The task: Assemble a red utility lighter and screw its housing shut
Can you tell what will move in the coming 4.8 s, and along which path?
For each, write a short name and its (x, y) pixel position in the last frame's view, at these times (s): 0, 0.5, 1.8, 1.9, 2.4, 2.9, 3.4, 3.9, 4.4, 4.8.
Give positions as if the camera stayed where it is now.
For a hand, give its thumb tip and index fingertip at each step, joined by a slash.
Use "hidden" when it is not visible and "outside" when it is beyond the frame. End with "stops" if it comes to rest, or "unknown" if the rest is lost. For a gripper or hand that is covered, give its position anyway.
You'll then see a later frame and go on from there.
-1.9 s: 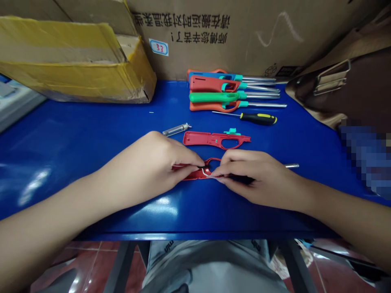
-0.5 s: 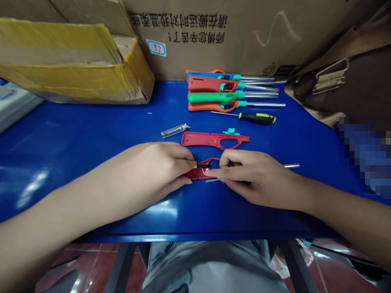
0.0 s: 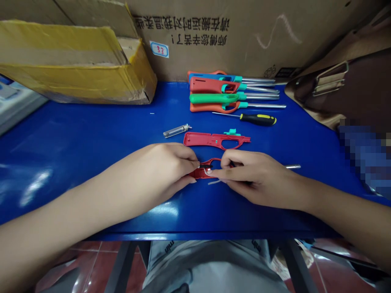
red lighter body with metal nozzle: (205, 171) (212, 171) (219, 170) stops
teal plastic trigger: (232, 132) (232, 132) (232, 132) (232, 132) (232, 132) (232, 132) (232, 132) (234, 133) (231, 161) (222, 159)
left hand: (197, 175)/(200, 174) (209, 176)/(215, 173) (212, 175)/(220, 166) (213, 176)/(221, 166) (213, 176)/(223, 169) (214, 178)/(222, 170) (210, 177)/(218, 172) (203, 177)/(215, 168) (221, 174)/(222, 159) (215, 167)/(214, 172)
right hand: (224, 178)/(209, 180) (223, 168)/(216, 165) (231, 165)/(225, 170) (229, 165)/(225, 171) (232, 167)/(229, 172) (238, 166)/(232, 173) (230, 163)/(223, 163) (239, 134)/(230, 131) (232, 154)/(228, 159) (226, 166)/(221, 163)

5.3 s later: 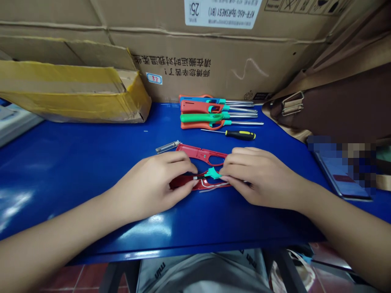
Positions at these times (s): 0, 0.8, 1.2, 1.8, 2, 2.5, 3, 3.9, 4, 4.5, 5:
left hand: (196, 180)/(199, 177) (196, 182)/(199, 183) (196, 179)/(198, 183) (198, 181)/(200, 183) (198, 181)/(201, 183) (197, 181)/(200, 179) (199, 181)/(200, 181) (195, 189)/(191, 187) (197, 186)/(194, 182) (197, 186)/(196, 182) (199, 186)/(199, 179)
right hand: (224, 178)/(225, 183) (220, 182)/(223, 187) (220, 185)/(220, 188) (223, 181)/(222, 188) (224, 182)/(224, 187) (226, 184)/(222, 190) (225, 186)/(228, 194) (219, 183)/(219, 188) (218, 181)/(216, 184) (214, 180)/(221, 182) (217, 177)/(224, 181)

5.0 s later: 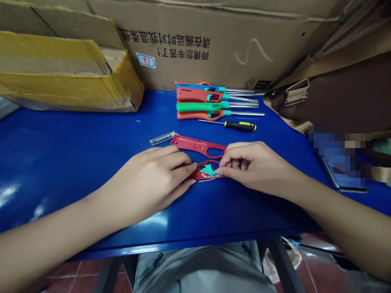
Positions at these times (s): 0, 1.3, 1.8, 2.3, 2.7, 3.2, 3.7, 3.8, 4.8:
red lighter body with metal nozzle: (203, 173) (203, 171) (199, 168) (199, 168) (200, 169) (201, 167) (204, 169) (204, 169) (206, 162)
clear gas cartridge: (162, 138) (162, 138) (163, 138) (162, 136) (160, 136) (157, 129) (187, 166) (186, 166) (191, 170)
left hand: (196, 179)/(196, 172) (194, 176)/(205, 167) (174, 142)/(175, 129) (170, 140)/(168, 137) (172, 139)/(166, 134) (168, 130)/(166, 129) (201, 170)/(203, 172) (202, 171)/(203, 172) (206, 175)/(212, 174)
right hand: (216, 170)/(222, 174) (219, 171)/(223, 173) (216, 176)/(215, 179) (220, 164)/(222, 165) (222, 169)/(221, 170) (225, 169)/(222, 172) (219, 170)/(219, 169) (218, 169)/(218, 168) (214, 170)/(217, 173)

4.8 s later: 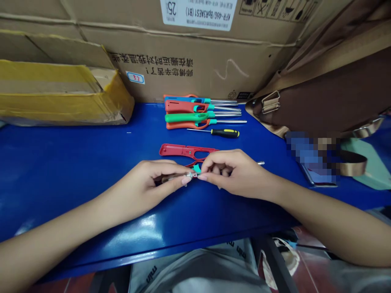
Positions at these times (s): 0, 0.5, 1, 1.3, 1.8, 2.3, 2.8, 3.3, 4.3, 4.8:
right hand: (199, 175)/(203, 179) (201, 176)/(199, 180) (201, 176)/(199, 181) (201, 178)/(199, 183) (202, 178)/(200, 183) (202, 178)/(199, 183) (201, 179)/(199, 184) (201, 178)/(198, 185) (202, 178)/(196, 184) (201, 175)/(195, 182)

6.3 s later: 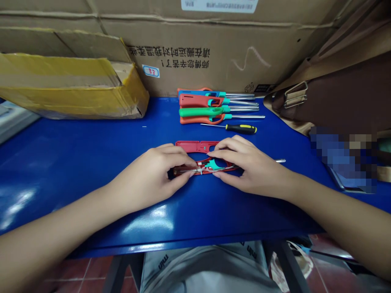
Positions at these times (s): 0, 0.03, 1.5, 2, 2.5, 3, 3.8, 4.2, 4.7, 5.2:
red lighter body with metal nozzle: (205, 167) (205, 167) (211, 165) (214, 168) (211, 165) (211, 165) (205, 164) stops
red housing cover half: (201, 146) (201, 146) (214, 136) (207, 156) (193, 147) stops
left hand: (195, 172)/(201, 169) (196, 173)/(201, 169) (195, 164)/(201, 151) (196, 170)/(202, 147) (189, 154)/(188, 143) (201, 177)/(210, 166) (193, 178)/(216, 172) stops
right hand: (216, 172)/(207, 160) (216, 172)/(207, 160) (232, 138)/(233, 141) (227, 147)/(228, 150) (228, 166)/(225, 167) (231, 170)/(226, 175) (227, 179)/(220, 177) (226, 178)/(221, 179) (224, 173)/(217, 173) (224, 175)/(221, 179)

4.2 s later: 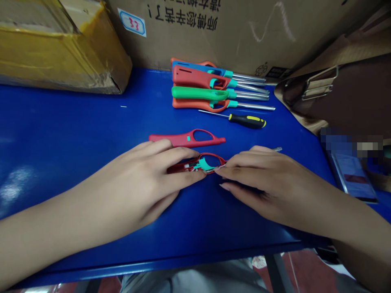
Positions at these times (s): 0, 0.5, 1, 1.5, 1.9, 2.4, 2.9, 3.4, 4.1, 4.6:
left hand: (185, 183)/(215, 176) (182, 182)/(209, 174) (184, 180)/(211, 175) (183, 181)/(211, 175) (183, 180)/(214, 175) (179, 181)/(210, 178) (179, 181)/(211, 176) (177, 181)/(212, 177) (187, 179)/(207, 174) (175, 150)/(175, 133)
right hand: (226, 184)/(219, 184) (225, 179)/(215, 177) (224, 180)/(219, 184) (224, 181)/(217, 181) (222, 182)/(215, 181) (223, 183)/(216, 182) (222, 183)/(216, 187) (223, 182)/(217, 187) (236, 149)/(222, 146) (233, 146)/(221, 143)

